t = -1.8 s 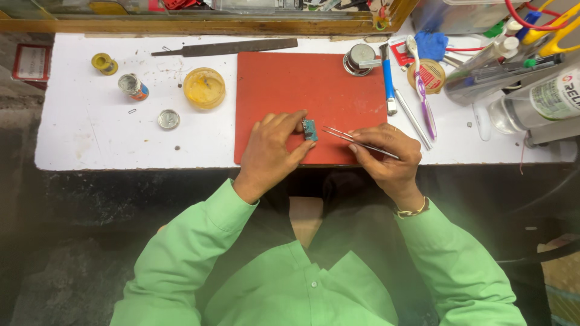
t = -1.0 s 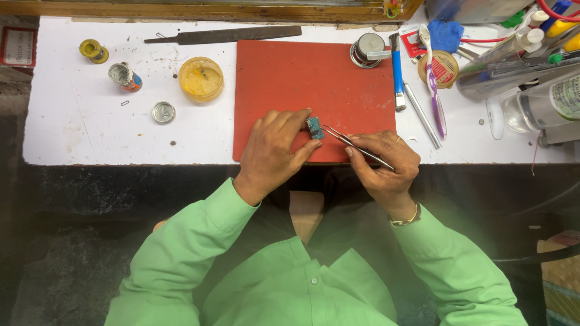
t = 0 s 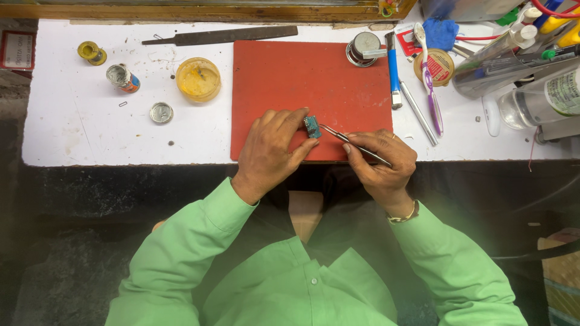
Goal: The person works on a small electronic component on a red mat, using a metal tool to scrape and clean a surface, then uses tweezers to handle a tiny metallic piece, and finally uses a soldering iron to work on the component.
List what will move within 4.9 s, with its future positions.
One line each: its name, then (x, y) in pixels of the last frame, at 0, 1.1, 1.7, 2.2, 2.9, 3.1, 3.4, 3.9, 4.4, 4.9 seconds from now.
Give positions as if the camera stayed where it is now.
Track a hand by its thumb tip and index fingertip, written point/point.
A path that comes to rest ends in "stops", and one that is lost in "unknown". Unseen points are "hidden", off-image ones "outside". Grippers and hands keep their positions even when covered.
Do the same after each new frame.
small teal circuit board: (312, 127) (312, 128) (313, 128) (305, 123) (298, 119) (298, 119) (290, 114) (285, 110) stops
curved metal tweezers: (355, 145) (356, 144) (357, 144) (368, 137) (378, 131) (379, 129) (380, 128) (377, 138) stops
tiny metal strip: hidden hidden hidden (323, 117) (329, 133) stops
left hand: (314, 143)/(306, 111) (314, 143)/(306, 111) (315, 142)/(306, 111) (308, 135)/(297, 105) (304, 129)/(288, 101) (304, 129)/(289, 101) (297, 123)/(279, 95) (291, 122)/(277, 93) (292, 124)/(279, 96) (293, 124)/(280, 96)
right hand: (349, 142)/(353, 135) (349, 142)/(353, 133) (349, 142)/(354, 134) (362, 135)/(366, 127) (375, 129)/(374, 128) (375, 126)/(374, 124) (375, 126)/(376, 122) (370, 141)/(373, 132) stops

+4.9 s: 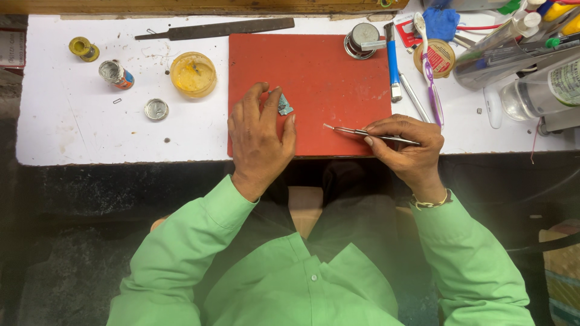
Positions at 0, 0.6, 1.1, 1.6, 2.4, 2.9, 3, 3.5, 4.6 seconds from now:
curved metal tweezers: (377, 135) (379, 130) (377, 135) (378, 130) (376, 132) (380, 133) (379, 132) (380, 132) (388, 128)
left hand: (292, 119)/(278, 91) (293, 119)/(279, 91) (300, 123)/(289, 98) (298, 124)/(290, 100) (300, 126)/(293, 105) (302, 128)/(298, 110) (303, 128)/(300, 110) (320, 122)/(314, 116) (326, 127)/(314, 131)
right hand: (369, 135)/(371, 129) (371, 132)/(375, 122) (368, 136)/(371, 129) (370, 130)/(374, 122) (366, 134)/(370, 126) (371, 134)/(374, 127) (371, 133)/(374, 127) (372, 133)/(374, 126) (379, 127)/(384, 121)

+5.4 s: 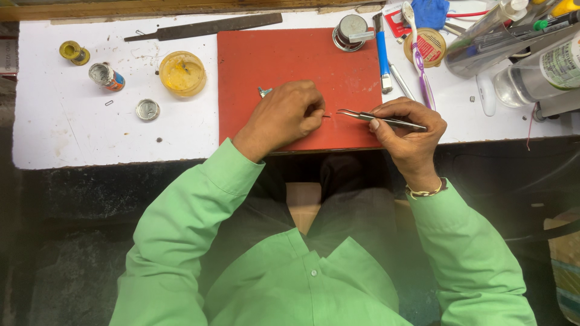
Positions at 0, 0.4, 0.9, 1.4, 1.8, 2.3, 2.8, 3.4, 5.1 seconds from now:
curved metal tweezers: (382, 120) (380, 119) (380, 119) (381, 119) (381, 119) (381, 119) (381, 119) (381, 119) (366, 103)
tiny metal strip: (326, 116) (325, 113) (324, 110) (321, 106) (318, 104) (315, 101) (314, 98) (316, 101) (317, 123)
left hand: (317, 112)/(312, 113) (319, 105)/(315, 105) (321, 114)/(316, 107) (324, 112)/(315, 116) (315, 100)/(312, 101) (308, 92)/(307, 95) (302, 94)/(302, 89) (315, 106)/(308, 100) (274, 112)/(268, 105)
right hand: (372, 119)/(378, 113) (371, 120)/(376, 113) (372, 121)/(377, 113) (372, 120)/(376, 112) (371, 119)/(375, 112) (370, 120)/(376, 113) (370, 120)/(376, 112) (371, 119)/(375, 112) outside

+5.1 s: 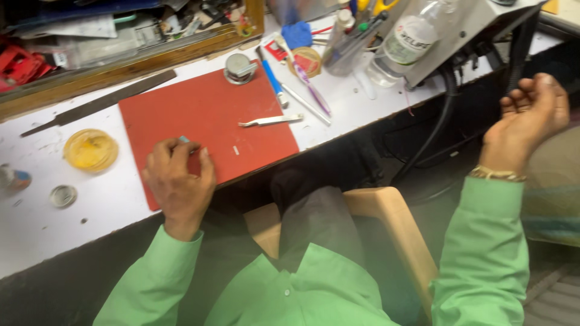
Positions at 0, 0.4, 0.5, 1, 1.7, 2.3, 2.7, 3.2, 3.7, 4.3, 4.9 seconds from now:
curved metal tweezers: (271, 120) (271, 120) (271, 120) (271, 120) (271, 120) (271, 120) (271, 120) (271, 120) (265, 113) (247, 202) (193, 161)
black soldering iron: hidden hidden hidden hidden (420, 145) (326, 159) (323, 156) (397, 124) (400, 124) (332, 176) (339, 144)
left hand: (205, 154)/(196, 149) (206, 154)/(200, 150) (207, 153)/(201, 150) (215, 155)/(208, 151) (218, 153)/(213, 153) (239, 156)/(234, 154) (244, 156)/(240, 154) (261, 145)/(261, 137) (259, 123)/(261, 115) (261, 211)/(247, 186) (218, 150)/(216, 155)
right hand: (559, 63)/(548, 64) (505, 44)/(496, 51) (509, 65)/(498, 71) (564, 130)/(543, 118) (406, 145)/(409, 130) (299, 161)/(300, 149) (292, 155)/(295, 144) (370, 113)/(381, 104) (386, 116)/(394, 100) (295, 179)/(296, 162) (313, 132)/(307, 117)

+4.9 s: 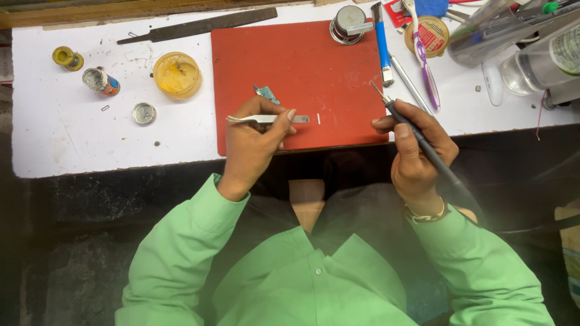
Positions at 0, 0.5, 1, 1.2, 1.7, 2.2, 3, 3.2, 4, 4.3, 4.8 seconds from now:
curved metal tweezers: (267, 119) (282, 112) stops
black soldering iron: (425, 147) (402, 156) (395, 160) (395, 161) (394, 162) (393, 161) (393, 161) (395, 163) (399, 164) (397, 169) (397, 169)
left hand: (291, 112)/(286, 117) (304, 113)/(299, 119) (307, 114)/(304, 116) (305, 114)/(303, 116) (306, 114)/(304, 116) (307, 114)/(304, 116) (306, 113)/(303, 115) (307, 113)/(304, 115) (304, 108)/(303, 108) (309, 111)/(308, 112) (304, 110)/(302, 112)
right hand: (399, 124)/(399, 105) (370, 137)/(372, 126) (356, 145)/(359, 131) (355, 145)/(358, 130) (351, 143)/(352, 129) (349, 142)/(351, 128) (350, 144)/(352, 130) (352, 147)/(354, 133) (363, 150)/(365, 137) (364, 146)/(367, 131) (361, 146)/(364, 131)

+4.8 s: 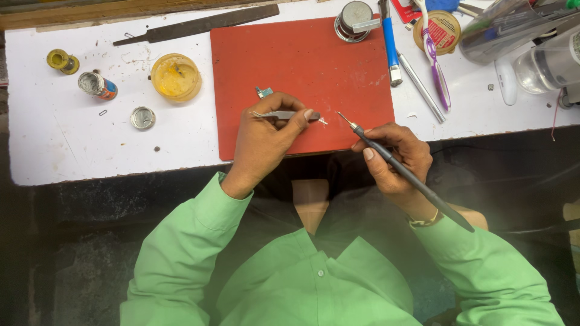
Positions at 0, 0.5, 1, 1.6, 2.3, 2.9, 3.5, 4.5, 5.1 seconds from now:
curved metal tweezers: (286, 115) (275, 114) (284, 120) (285, 118) (286, 117) (290, 122) (288, 117) stops
left hand: (308, 111)/(305, 113) (297, 109)/(294, 115) (307, 118)/(302, 123) (307, 116)/(302, 122) (310, 116)/(305, 120) (313, 122)/(304, 129) (311, 116)/(306, 120) stops
right hand: (367, 147)/(370, 132) (369, 147)/(370, 132) (368, 147)/(369, 132) (368, 147)/(370, 132) (365, 149)/(367, 135) (365, 149)/(367, 136) (363, 148)/(365, 134) (356, 144)/(358, 128) (355, 145)/(357, 129)

